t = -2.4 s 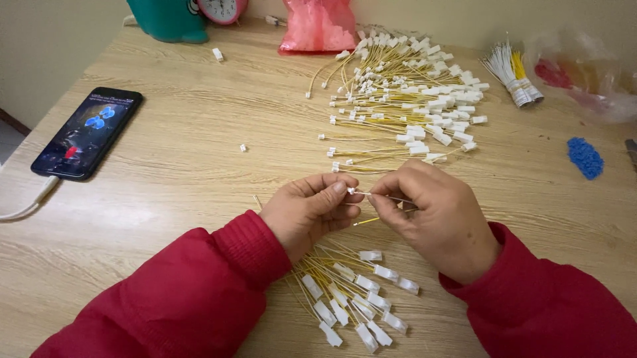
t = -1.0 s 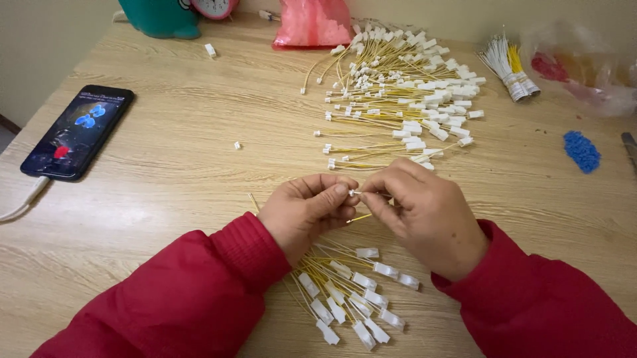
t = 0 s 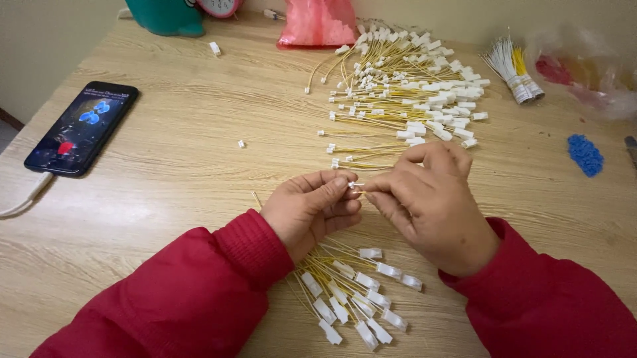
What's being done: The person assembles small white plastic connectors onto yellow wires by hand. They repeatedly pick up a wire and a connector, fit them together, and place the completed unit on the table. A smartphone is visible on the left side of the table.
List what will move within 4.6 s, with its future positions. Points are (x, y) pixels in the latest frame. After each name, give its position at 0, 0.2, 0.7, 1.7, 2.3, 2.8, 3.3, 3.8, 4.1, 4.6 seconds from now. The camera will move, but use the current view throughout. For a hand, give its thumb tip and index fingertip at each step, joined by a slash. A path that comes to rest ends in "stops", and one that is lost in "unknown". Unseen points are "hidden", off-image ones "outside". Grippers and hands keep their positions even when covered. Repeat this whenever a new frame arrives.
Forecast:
yellow and white wire pair with white plug: (366, 189) (366, 188) (367, 189) (366, 191) (365, 192) (365, 192) (373, 190) (435, 197) (473, 201) (473, 201)
small white connector: (352, 185) (354, 186) (354, 187) (355, 190) (355, 192) (355, 189) (356, 187) (387, 181) (404, 177) (404, 177)
yellow and white wire pair with white plug: (358, 261) (358, 261) (358, 261) (358, 261) (358, 261) (358, 261) (358, 261) (358, 261) (374, 254) (373, 209)
left hand: (344, 183)/(353, 179) (346, 184)/(355, 180) (347, 185)/(356, 182) (348, 188)/(355, 187) (347, 188)/(340, 172) (345, 187)/(338, 172) (347, 190)/(344, 175) (375, 269)/(371, 258) (369, 254)/(365, 250) (376, 248)/(373, 205)
right hand: (367, 195)/(368, 192) (370, 190)/(376, 194) (375, 185)/(381, 198) (379, 181)/(377, 203) (372, 181)/(374, 199) (368, 180)/(374, 196) (366, 190)/(377, 190) (385, 221)/(387, 220) (384, 273)/(394, 255) (397, 211)/(404, 204)

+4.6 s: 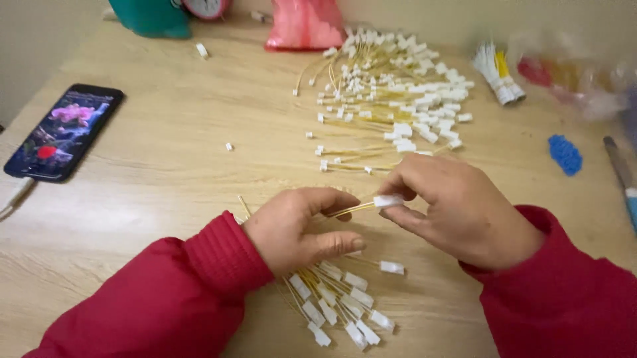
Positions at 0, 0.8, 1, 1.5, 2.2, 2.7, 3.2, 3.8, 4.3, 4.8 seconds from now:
yellow and white wire pair with white plug: (356, 207) (368, 184) (334, 199) (344, 198) (352, 198) (352, 196) (353, 202) (356, 204) stops
small white connector: (229, 147) (229, 147) (229, 147) (229, 147) (282, 170) (330, 190) (335, 191) (338, 194) stops
left hand: (361, 246)/(359, 204) (307, 186)/(305, 195) (325, 199)/(321, 209) (348, 200)/(336, 209) (242, 149)/(243, 142) (335, 199)/(336, 180) (334, 197)/(338, 178) (335, 199)/(338, 186) (335, 195)/(335, 181) (338, 200)/(336, 185)
right hand: (382, 209)/(389, 202) (417, 190)/(419, 177) (385, 221)/(379, 179) (357, 197)/(355, 206) (353, 201)/(351, 195) (360, 194)/(355, 194) (359, 195)/(352, 196) (360, 196)/(355, 201) (364, 196)/(358, 201) (358, 201)/(358, 205)

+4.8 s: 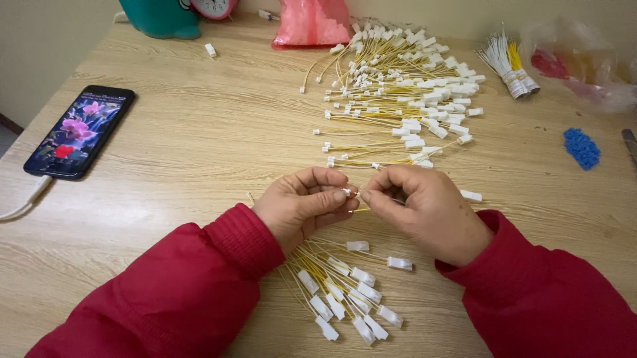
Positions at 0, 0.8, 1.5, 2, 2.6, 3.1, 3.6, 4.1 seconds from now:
yellow and white wire pair with white plug: (366, 201) (371, 204) (360, 194) (361, 188) (363, 187) (364, 189) (360, 190) (358, 188)
left hand: (345, 196)/(344, 181) (353, 198)/(350, 185) (337, 186)/(336, 171) (334, 186)/(334, 171) (337, 189)/(336, 174) (340, 192)/(339, 177) (343, 192)/(342, 178) (339, 189)/(339, 168)

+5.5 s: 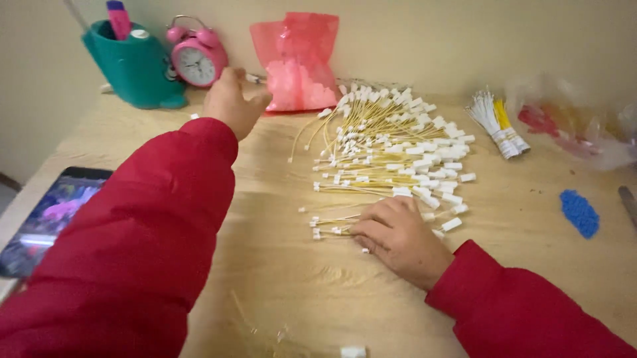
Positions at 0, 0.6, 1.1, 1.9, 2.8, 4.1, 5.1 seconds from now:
pink plastic bag of connectors: (298, 64) (290, 73) (281, 101) (306, 175) (303, 176) (239, 68) (248, 103)
left hand: (270, 99)/(244, 75) (275, 61)/(276, 65) (232, 108)/(234, 106) (159, 165)/(213, 161) (150, 174)/(224, 176) (234, 64)/(214, 52) (309, 282)/(311, 261)
right hand: (354, 238)/(357, 235) (340, 253)/(341, 232) (309, 231)/(317, 184) (281, 232)/(295, 192) (304, 219)/(305, 195) (337, 296)/(311, 264) outside/(345, 341)

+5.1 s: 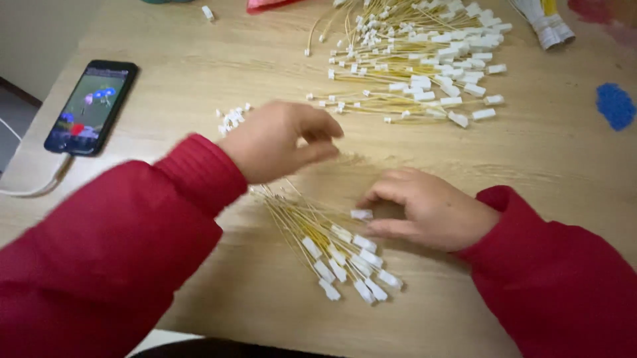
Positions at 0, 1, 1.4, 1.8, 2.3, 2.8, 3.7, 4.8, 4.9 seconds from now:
yellow and white wire pair with white plug: hidden (396, 181) (406, 152) (398, 145) (372, 161) (371, 176) (377, 157) (390, 162) (389, 162)
left hand: (335, 154)/(337, 138) (375, 176)/(370, 147) (381, 159)/(382, 165) (359, 154)/(353, 166) (357, 162)/(349, 174) (363, 170)/(362, 168) (270, 105)/(268, 108) (352, 160)/(361, 153) (351, 158)/(363, 153)
right hand: (360, 233)/(364, 211) (408, 190)/(400, 146) (433, 139)/(427, 100) (441, 134)/(441, 93) (407, 148)/(400, 138) (373, 165)/(370, 171) (379, 157)/(382, 171) (374, 160)/(377, 160) (376, 160)/(377, 159)

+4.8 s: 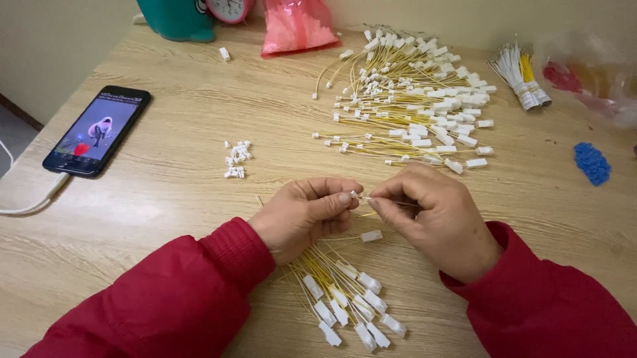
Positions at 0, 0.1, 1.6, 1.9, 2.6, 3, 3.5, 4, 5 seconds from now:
yellow and white wire pair with white plug: (388, 204) (388, 204) (378, 212) (367, 205) (368, 199) (368, 198) (368, 201) (367, 204) hidden
left hand: (348, 199)/(356, 192) (346, 196)/(357, 192) (353, 214)/(357, 194) (344, 198)/(350, 179) (346, 199)/(351, 180) (345, 201)/(351, 181) (346, 204)/(353, 184) (348, 205)/(353, 185) (349, 176)/(353, 160)
right hand: (373, 201)/(375, 202) (374, 201)/(375, 200) (365, 210)/(363, 209) (368, 212)/(365, 205) (368, 203)/(375, 202) (371, 197)/(379, 205) (373, 197)/(379, 207) (370, 199)/(378, 208) (366, 242)/(367, 229)

